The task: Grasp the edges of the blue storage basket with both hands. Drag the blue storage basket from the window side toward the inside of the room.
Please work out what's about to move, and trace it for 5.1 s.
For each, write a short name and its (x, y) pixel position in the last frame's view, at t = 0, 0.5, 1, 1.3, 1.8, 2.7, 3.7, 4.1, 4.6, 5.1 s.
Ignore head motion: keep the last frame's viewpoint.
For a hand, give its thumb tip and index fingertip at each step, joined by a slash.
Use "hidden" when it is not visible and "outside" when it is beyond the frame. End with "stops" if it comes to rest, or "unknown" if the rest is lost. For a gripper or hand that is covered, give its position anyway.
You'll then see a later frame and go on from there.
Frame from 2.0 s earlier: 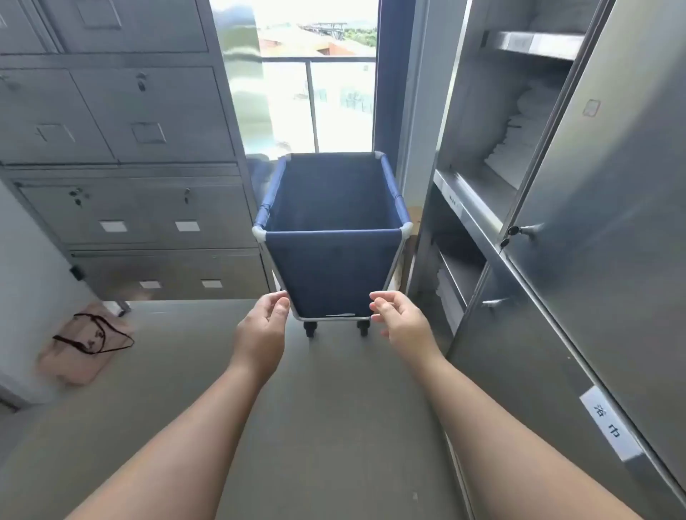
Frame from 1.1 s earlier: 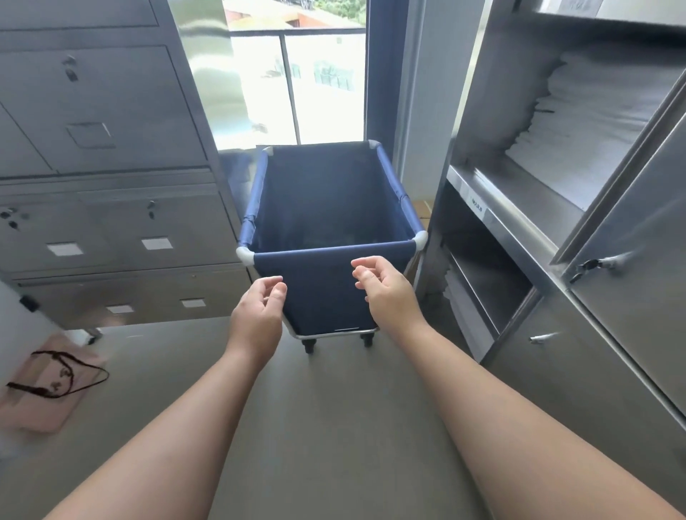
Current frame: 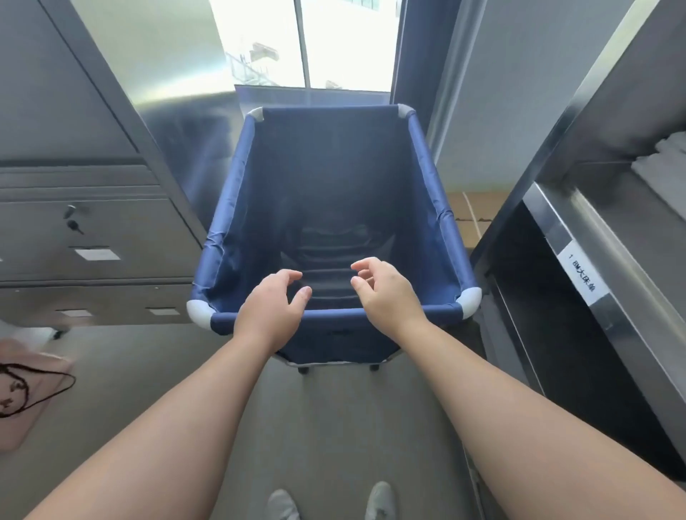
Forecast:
blue fabric storage basket on wheels: (333, 225) (333, 225) (336, 225) (335, 226) (335, 233) (332, 251) (333, 275) (330, 288) (336, 311) (339, 346)
left hand: (304, 286)/(297, 273) (303, 307)/(293, 289) (311, 320)/(294, 301) (314, 322)/(296, 317) (311, 336)/(287, 335) (316, 381)/(288, 379) (318, 470)/(285, 463) outside outside outside
right hand: (356, 277)/(353, 268) (338, 301)/(348, 274) (339, 314)/(354, 290) (339, 319)/(355, 293) (341, 334)/(358, 322) (346, 379)/(365, 362) (352, 471)/(377, 446) outside/(387, 499) outside outside

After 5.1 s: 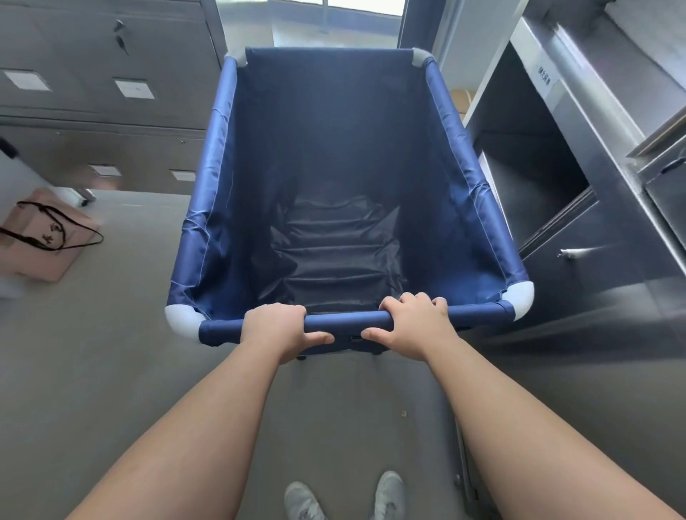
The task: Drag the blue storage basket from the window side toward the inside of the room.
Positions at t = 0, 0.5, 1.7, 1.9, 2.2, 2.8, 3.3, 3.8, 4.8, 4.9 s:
blue fabric storage basket on wheels: (341, 193) (345, 250) (271, 330) (227, 350) (167, 376) (89, 382) (70, 338) (73, 301) (27, 279) (21, 282)
left hand: (332, 332)/(296, 330) (351, 407)/(310, 409) (341, 517)/outside outside outside (270, 489)/outside (236, 442)/(205, 491) (232, 397)/(206, 444) (205, 352)/(122, 379) (205, 345)/(126, 377)
right hand: (363, 329)/(386, 317) (386, 398)/(404, 374) (383, 488)/(402, 446) (363, 490)/(381, 446) (340, 472)/(354, 420) (292, 438)/(302, 390) (254, 397)/(262, 355) (248, 356)/(255, 322) (203, 314)/(178, 291) (203, 307)/(174, 286)

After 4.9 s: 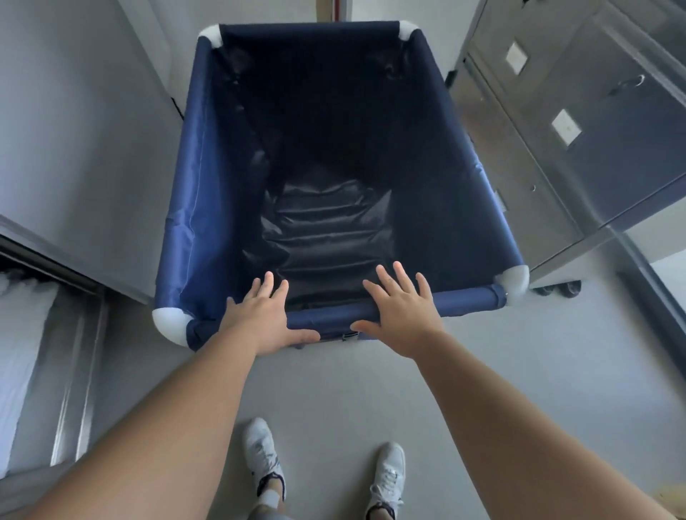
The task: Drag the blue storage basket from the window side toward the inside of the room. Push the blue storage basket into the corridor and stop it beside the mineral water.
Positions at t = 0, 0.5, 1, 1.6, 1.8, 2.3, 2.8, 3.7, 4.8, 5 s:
blue fabric storage basket on wheels: (327, 180) (304, 166) (297, 139) (276, 90) (270, 73) (242, 42) (232, 17) outside outside outside
left hand: (320, 334)/(283, 277) (335, 294)/(296, 270) (317, 265)/(286, 261) (299, 195)/(271, 195) (293, 178)/(267, 179) (273, 136)/(250, 144) (249, 106)/(232, 116) (225, 41)/(215, 59) outside outside
right hand: (353, 318)/(367, 277) (361, 288)/(371, 247) (346, 255)/(355, 226) (324, 192)/(333, 170) (318, 172)/(325, 155) (295, 128)/(301, 114) (270, 100)/(283, 95) (245, 41)/(259, 39) outside outside

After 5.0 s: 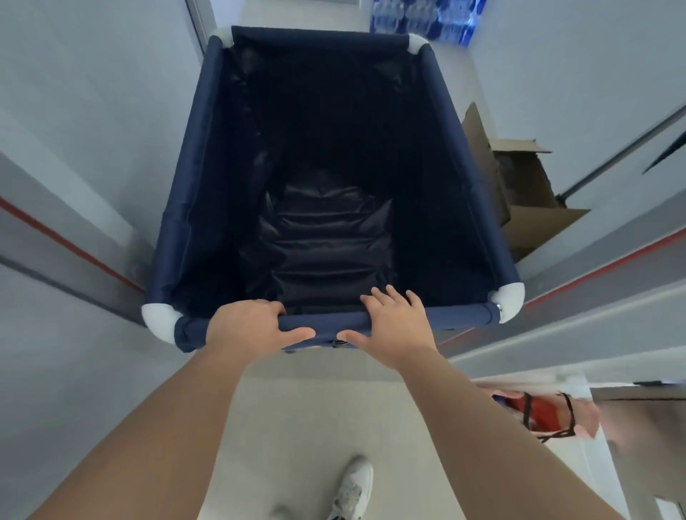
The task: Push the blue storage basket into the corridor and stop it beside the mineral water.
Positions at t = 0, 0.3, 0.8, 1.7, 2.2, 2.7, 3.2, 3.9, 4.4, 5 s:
blue fabric storage basket on wheels: (327, 188) (322, 138) (328, 80) (347, 12) outside outside outside outside outside outside
left hand: (309, 327)/(284, 321) (307, 260)/(283, 264) (304, 182)/(283, 191) (319, 86)/(304, 105) (325, 54)/(308, 67) (338, 29)/(322, 38) (351, 13)/(335, 20) outside outside outside
right hand: (340, 330)/(363, 295) (335, 263)/(358, 244) (327, 183)/(351, 185) (337, 91)/(358, 104) (339, 54)/(359, 71) (351, 31)/(370, 48) (366, 13)/(384, 28) outside/(403, 4) outside outside

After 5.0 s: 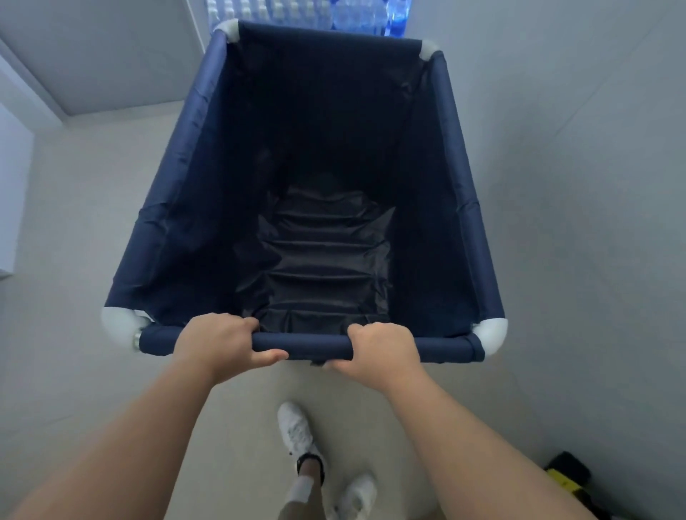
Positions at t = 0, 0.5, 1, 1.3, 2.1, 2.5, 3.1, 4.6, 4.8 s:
blue fabric storage basket on wheels: (315, 195) (318, 172) (324, 212) (320, 235) (355, 249) (381, 229) (424, 207) (449, 157) (446, 154)
left hand: (284, 351)/(247, 340) (285, 320)/(249, 310) (271, 378)/(236, 357) (260, 405)/(223, 380) (286, 408)/(245, 383) (346, 395)/(299, 379) (418, 367)/(363, 358) (480, 292)/(428, 302) (477, 288)/(428, 296)
right hand: (325, 357)/(358, 345) (349, 317)/(351, 315) (340, 373)/(349, 369) (330, 402)/(341, 398) (356, 418)/(361, 412) (417, 395)/(413, 390) (478, 363)/(471, 360) (526, 282)/(514, 284) (522, 279)/(511, 279)

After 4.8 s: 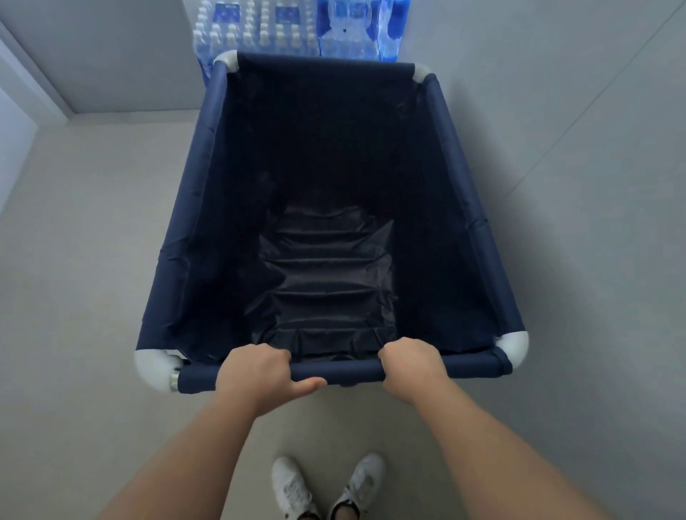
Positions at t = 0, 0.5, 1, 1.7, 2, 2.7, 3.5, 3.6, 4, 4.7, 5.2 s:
blue fabric storage basket on wheels: (329, 219) (330, 214) (337, 211) (383, 220) (393, 216) (405, 207) (390, 198) (393, 197) (394, 200) (397, 199) (399, 204)
left hand: (323, 379)/(280, 375) (324, 371)/(281, 367) (334, 368)/(289, 367) (387, 379)/(337, 374) (411, 371)/(361, 371) (422, 356)/(371, 356) (416, 335)/(375, 318) (414, 325)/(376, 299) (409, 319)/(375, 305) (410, 316)/(376, 298) (410, 316)/(376, 297)
right hand: (397, 369)/(388, 366) (391, 360)/(386, 355) (403, 354)/(395, 355) (449, 366)/(437, 365) (469, 357)/(457, 356) (472, 348)/(466, 344) (444, 343)/(434, 298) (442, 345)/(434, 290) (439, 343)/(431, 296) stops

